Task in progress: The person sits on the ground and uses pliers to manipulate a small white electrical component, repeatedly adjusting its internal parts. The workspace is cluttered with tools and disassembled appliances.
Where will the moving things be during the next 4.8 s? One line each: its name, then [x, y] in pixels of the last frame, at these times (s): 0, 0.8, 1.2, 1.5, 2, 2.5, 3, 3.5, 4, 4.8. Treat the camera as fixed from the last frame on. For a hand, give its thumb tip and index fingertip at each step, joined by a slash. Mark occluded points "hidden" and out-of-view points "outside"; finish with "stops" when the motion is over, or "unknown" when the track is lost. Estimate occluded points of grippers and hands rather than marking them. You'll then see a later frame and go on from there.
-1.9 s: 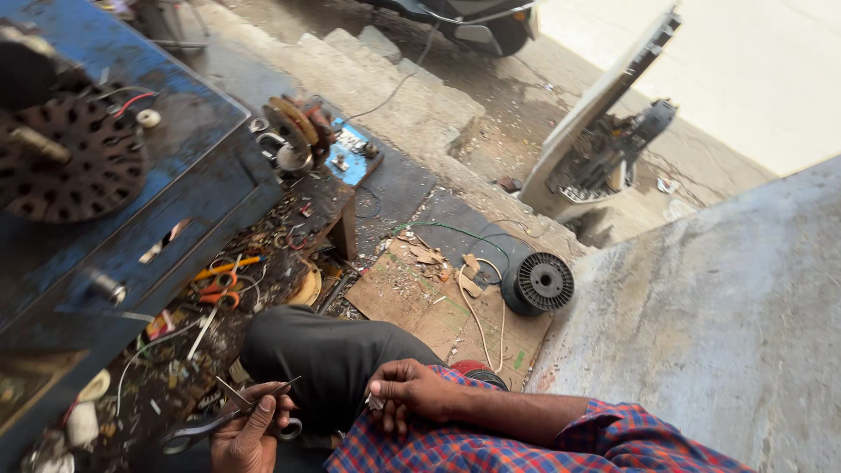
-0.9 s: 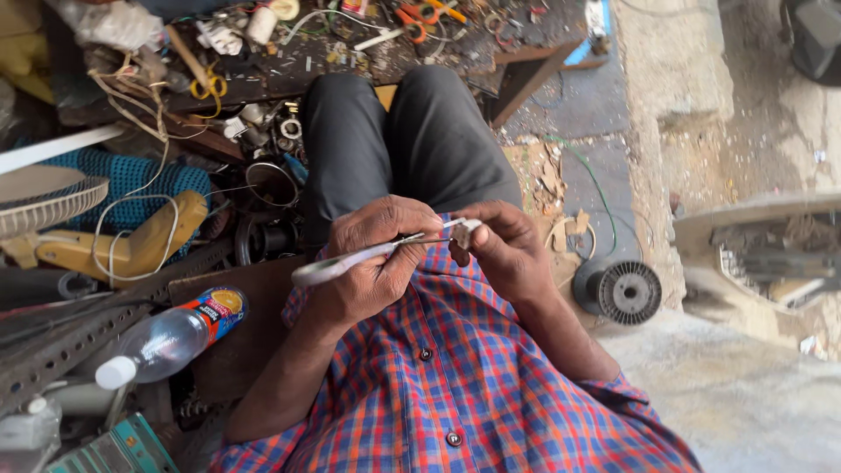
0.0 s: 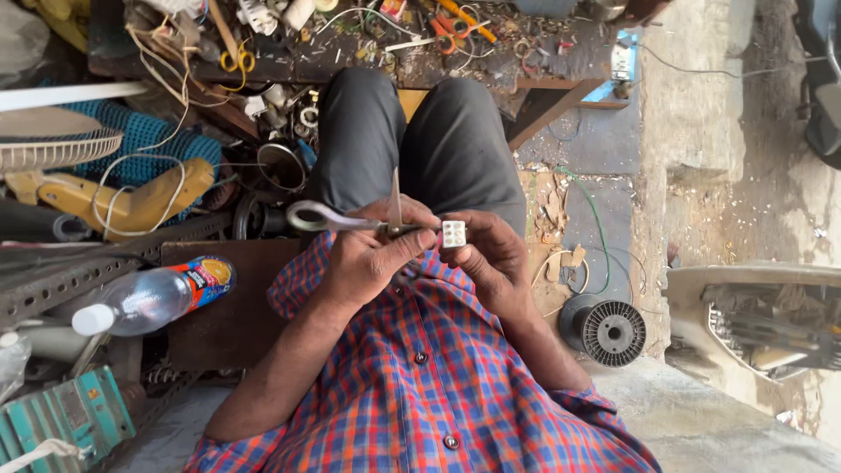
grey-handled scissors: [368, 223] [361, 228] [388, 257] [392, 249] [393, 239] [399, 241] [399, 249] [388, 256] [395, 246] [356, 243]
small white electrical connector block: [453, 234] [479, 230] [465, 236] [463, 240] [464, 242] [466, 248] [475, 228] [471, 236] [461, 243] [520, 232]
left hand: [428, 238]/[432, 232] [418, 230]/[418, 223] [447, 242]/[446, 236] [445, 242]/[441, 232] [449, 242]/[442, 243] [448, 250]/[442, 246] [450, 249]/[444, 247] [446, 247]/[438, 244] [452, 247]/[448, 249] [434, 251]/[431, 254]
right hand: [457, 252]/[451, 222] [481, 247]/[477, 215] [475, 245]/[458, 226] [462, 256]/[456, 235] [461, 255]/[458, 232] [461, 253]/[451, 248] [482, 235]/[467, 221] [473, 244]/[465, 230] [465, 256]/[451, 238] [538, 237]/[506, 225]

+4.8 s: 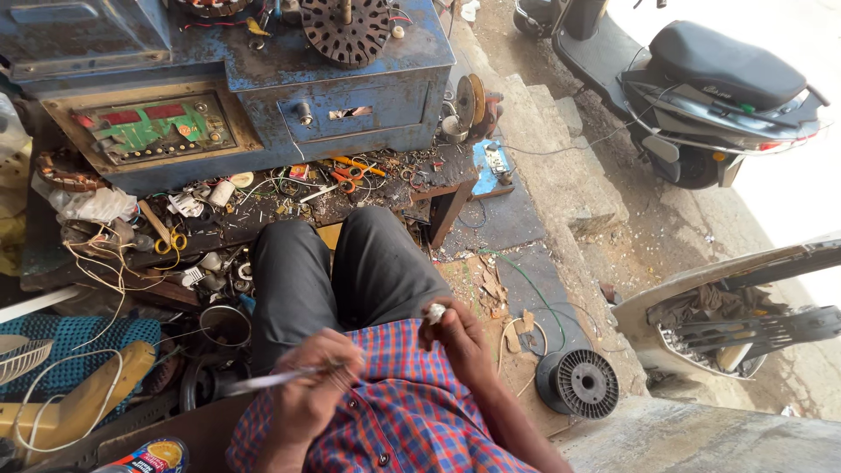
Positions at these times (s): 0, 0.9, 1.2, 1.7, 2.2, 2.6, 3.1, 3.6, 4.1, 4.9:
grey-handled scissors: [286, 377] [319, 344] [336, 356] [326, 383] [311, 396] [273, 413] [304, 413] [322, 403] [300, 381] [299, 374]
small white electrical connector block: [435, 313] [441, 314] [416, 332] [381, 362] [372, 354] [406, 321] [386, 344] [374, 342] [367, 355] [364, 361]
left hand: [360, 357]/[359, 361] [378, 336]/[379, 338] [389, 338]/[381, 343] [372, 367]/[367, 364] [343, 377]/[343, 368] [316, 390]/[316, 375] [347, 387]/[338, 371] [352, 383]/[343, 363] [337, 373]/[342, 362] [344, 365]/[346, 360]
right hand: [449, 312]/[423, 310] [449, 313]/[432, 306] [424, 334]/[407, 331] [386, 362]/[374, 369] [375, 362]/[364, 346] [423, 304]/[398, 314] [399, 323]/[377, 336] [377, 341]/[362, 348] [382, 344]/[359, 349] [367, 374]/[360, 352]

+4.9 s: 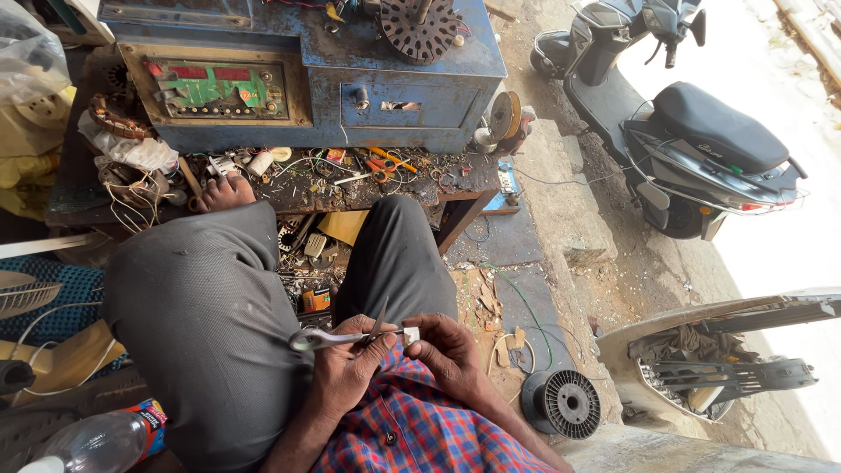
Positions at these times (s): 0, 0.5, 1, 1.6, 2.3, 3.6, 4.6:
small white electrical connector block: [411, 335] [410, 335] [429, 320] [418, 328] [411, 330] [422, 321] [425, 322]
right hand: [414, 347]/[407, 327] [412, 347]/[405, 329] [428, 331]/[422, 309] [418, 338]/[410, 318] [415, 340]/[404, 324] [425, 329]/[413, 321] [429, 329]/[417, 316]

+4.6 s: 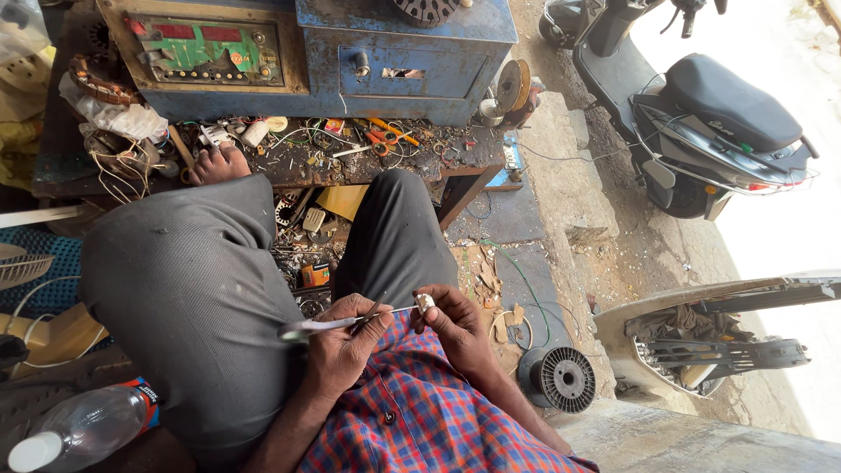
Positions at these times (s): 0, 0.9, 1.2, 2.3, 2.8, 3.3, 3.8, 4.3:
small white electrical connector block: [424, 302] [411, 309] [410, 305] [407, 308] [408, 311] [409, 310] [415, 303] [417, 308]
right hand: [429, 309]/[416, 295] [414, 318]/[404, 300] [419, 322]/[412, 290] [422, 311]/[419, 311] [419, 317]/[406, 305] [419, 315]/[407, 304] [423, 312]/[418, 293] [427, 317]/[417, 298]

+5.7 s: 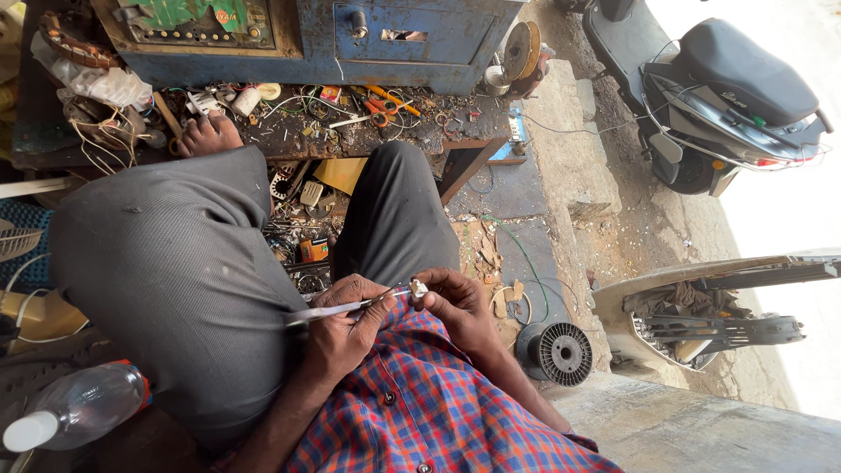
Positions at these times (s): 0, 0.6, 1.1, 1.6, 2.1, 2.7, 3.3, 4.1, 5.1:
grey-handled scissors: [343, 307] [341, 303] [329, 293] [340, 297] [346, 299] [351, 306] [343, 308] [352, 318] [345, 311]
left hand: [391, 294]/[388, 296] [392, 298]/[391, 299] [378, 283]/[376, 289] [388, 289]/[384, 295] [395, 299]/[395, 297] [401, 304]/[396, 297] [391, 300]/[388, 297] [401, 306]/[395, 301] [397, 302]/[395, 301]
right hand: [426, 297]/[417, 281] [426, 300]/[417, 283] [428, 299]/[419, 282] [426, 298]/[418, 281] [422, 302]/[411, 295] [413, 301]/[398, 290] [430, 281]/[416, 273] [419, 293]/[403, 290] [416, 301]/[403, 285]

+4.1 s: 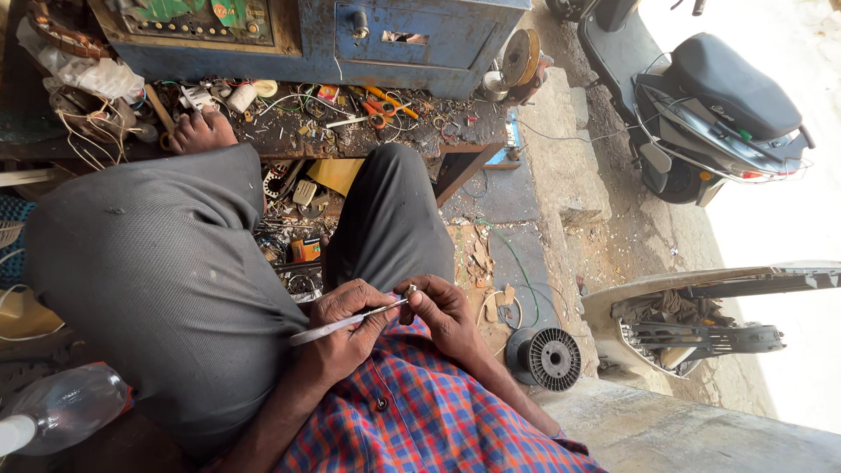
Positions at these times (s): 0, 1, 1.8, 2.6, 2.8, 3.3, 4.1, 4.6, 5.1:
grey-handled scissors: [347, 322] [340, 315] [342, 306] [340, 305] [341, 306] [338, 303] [331, 300] [331, 300] [318, 298]
left hand: [397, 310]/[391, 305] [393, 306]/[391, 305] [385, 303]/[386, 303] [386, 305]/[384, 299] [385, 310]/[387, 302] [383, 304]/[384, 304] [375, 295]/[372, 298] [376, 297]/[377, 295] [366, 294]/[365, 287]
right hand: [414, 297]/[399, 294] [411, 305]/[399, 288] [418, 301]/[416, 277] [408, 301]/[398, 288] [408, 312]/[395, 287] [393, 310]/[391, 286] [413, 300]/[402, 282] [404, 312]/[397, 290] [415, 304]/[408, 281]

